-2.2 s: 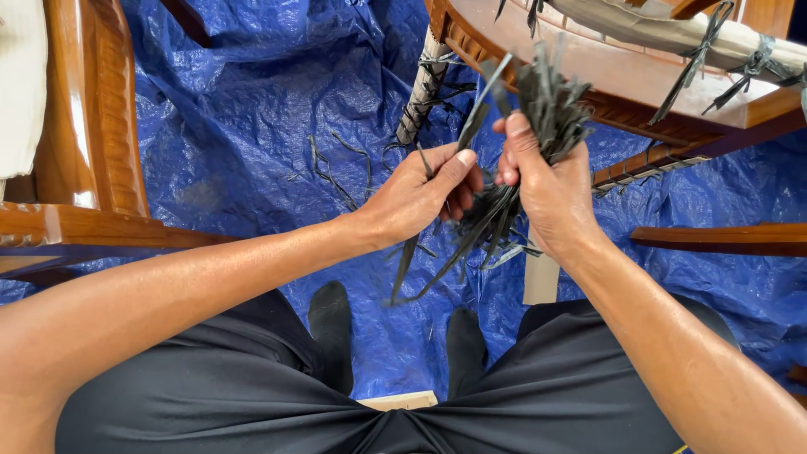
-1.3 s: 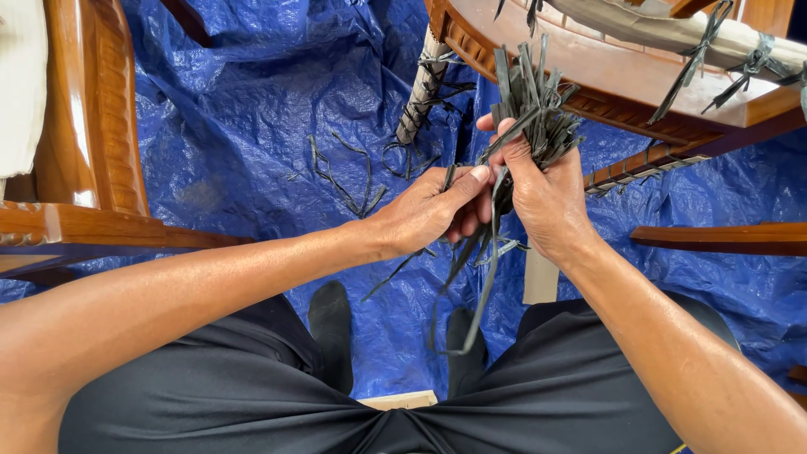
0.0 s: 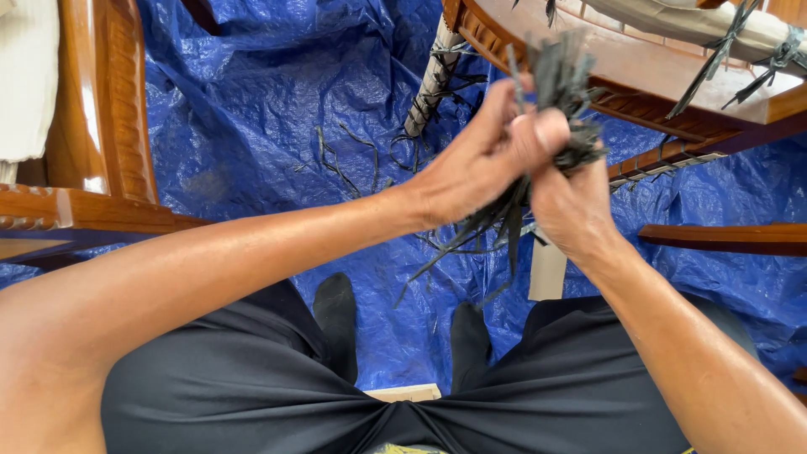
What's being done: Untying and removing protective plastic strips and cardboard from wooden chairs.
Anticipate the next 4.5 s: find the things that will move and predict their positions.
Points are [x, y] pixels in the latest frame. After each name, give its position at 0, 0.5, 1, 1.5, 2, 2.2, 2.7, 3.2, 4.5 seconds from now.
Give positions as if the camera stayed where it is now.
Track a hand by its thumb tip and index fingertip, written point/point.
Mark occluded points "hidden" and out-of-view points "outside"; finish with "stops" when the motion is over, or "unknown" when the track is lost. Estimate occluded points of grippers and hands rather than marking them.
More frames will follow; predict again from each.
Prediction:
bundle of dark grey plastic strips: [545, 158] [613, 165] [585, 180] [565, 171] [590, 165] [589, 169] [568, 178] [559, 172] [568, 184]
dark plastic strip: hidden hidden hidden [506, 144] [510, 165] hidden hidden hidden hidden
curled dark plastic strip: [407, 161] [407, 161] [407, 161] [407, 161] [407, 161] [407, 161] [416, 157] [443, 120] hidden
pair of dark plastic strips: [376, 166] [376, 166] [376, 166] [376, 166] [376, 166] [376, 166] [376, 166] [376, 166] [396, 194]
left hand: [541, 137]/[541, 85] [476, 233]/[494, 207] [452, 199]/[450, 181] [504, 146]/[514, 143] [484, 172]/[494, 177] [431, 176]/[431, 168] [428, 181]/[419, 167] [445, 124]/[446, 115] [391, 217]/[388, 211]
right hand: [513, 138]/[502, 132] [614, 104]/[603, 133] [557, 147]/[588, 166] [550, 125]/[534, 135] [576, 123]/[568, 142] [577, 127]/[577, 157] [555, 147]/[560, 165] [530, 147]/[547, 172] [549, 155]/[547, 174]

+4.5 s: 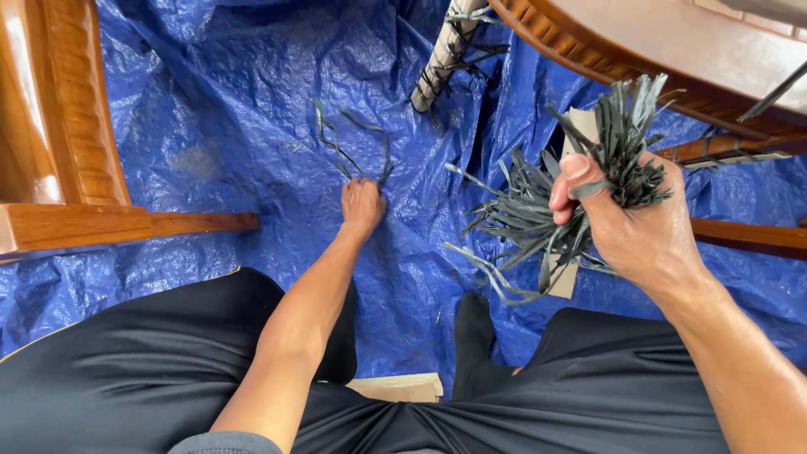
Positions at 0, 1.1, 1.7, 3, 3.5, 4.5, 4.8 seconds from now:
bundle of dark grey plastic strips: [586, 195] [599, 195] [635, 206] [615, 191] [630, 199] [639, 195] [661, 214]
pair of dark plastic strips: [382, 174] [507, 130] [454, 50] [565, 179] hidden hidden hidden
wavy dark plastic strip: [335, 149] [335, 149] [335, 149] [335, 149] [335, 149] [496, 112] [675, 210]
left hand: [378, 198]/[375, 190] [520, 128]/[514, 130] [448, 52]/[446, 56] [574, 165]/[573, 161] [384, 159]/[372, 146] [482, 128]/[489, 112] [571, 198]/[599, 187]
right hand: [566, 158]/[561, 181] [580, 155]/[588, 134] [615, 133]/[610, 133] [597, 131]/[583, 143] [653, 135]/[628, 162] [638, 116]/[638, 154] [669, 133]/[650, 160]

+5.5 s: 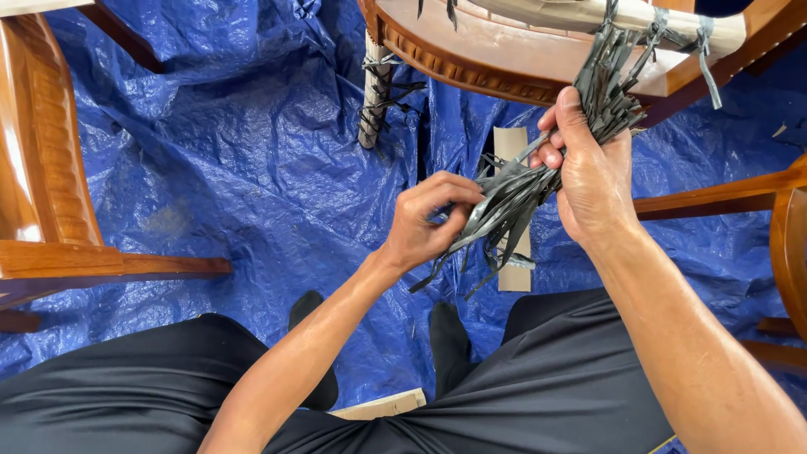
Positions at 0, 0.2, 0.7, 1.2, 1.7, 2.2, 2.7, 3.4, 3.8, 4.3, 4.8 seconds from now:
bundle of dark grey plastic strips: [555, 164] [561, 169] [531, 205] [510, 215] [349, 163] [360, 168] [384, 157] [450, 119] [445, 112] [438, 148] outside
brown cardboard strip: [512, 208] [512, 208] [512, 208] [512, 208] [512, 208] [519, 216] [544, 207] [524, 225] stops
left hand: [467, 205]/[477, 199] [438, 172]/[449, 161] [514, 262]/[514, 185] [496, 250]/[470, 254] [371, 160]/[360, 170] [382, 162]/[372, 173] [400, 155]/[388, 168] [447, 107]/[438, 118] [431, 61]/[439, 89] outside/[296, 38] [184, 76]/[176, 95]
right hand: [568, 93]/[554, 122] [550, 107]/[538, 140] [479, 157]/[475, 190] [723, 67]/[707, 109] [541, 262]/[559, 262] [531, 274]/[532, 273] [543, 258]/[546, 252] [432, 204]/[441, 149] [434, 185]/[436, 181] [456, 198]/[464, 196] outside

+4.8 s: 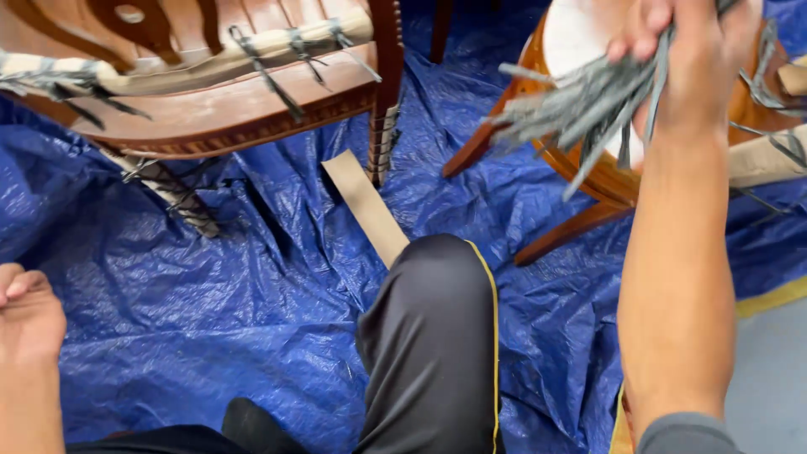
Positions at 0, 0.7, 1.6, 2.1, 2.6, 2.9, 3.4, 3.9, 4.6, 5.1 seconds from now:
bundle of dark grey plastic strips: [643, 69] [650, 109] [660, 99] stops
left hand: outside [21, 267]/[28, 287] [11, 272]/[37, 292] [7, 281]/[30, 300] outside [30, 365]/[38, 368] [33, 371]/[35, 372] [16, 363]/[15, 363] unknown
right hand: outside/[670, 27] [619, 96]/[687, 46] [561, 82]/[564, 35] [567, 71]/[587, 66] [401, 243]/[415, 217] [400, 274]/[418, 249] [404, 300]/[419, 271] [419, 297]/[430, 273] [687, 81]/[690, 80] [619, 62]/[636, 66]

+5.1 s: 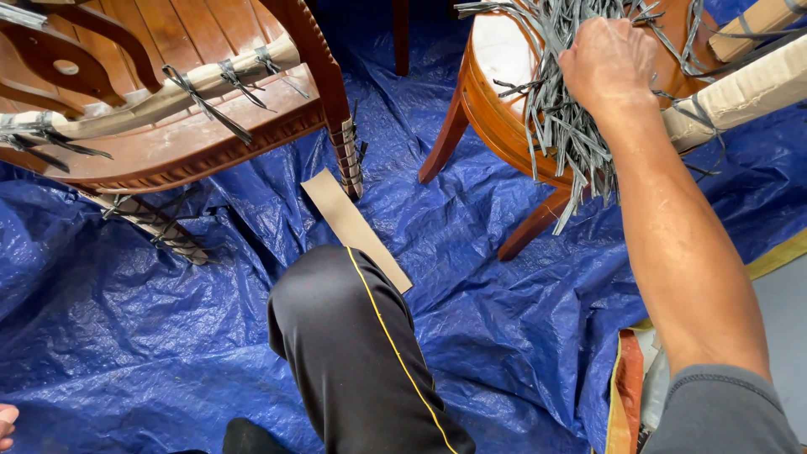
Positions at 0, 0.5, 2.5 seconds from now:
brown cardboard strip: [356, 232] [356, 232] [375, 235]
right hand: [564, 53]/[582, 54] [584, 52]/[595, 47] [401, 297]/[414, 265]

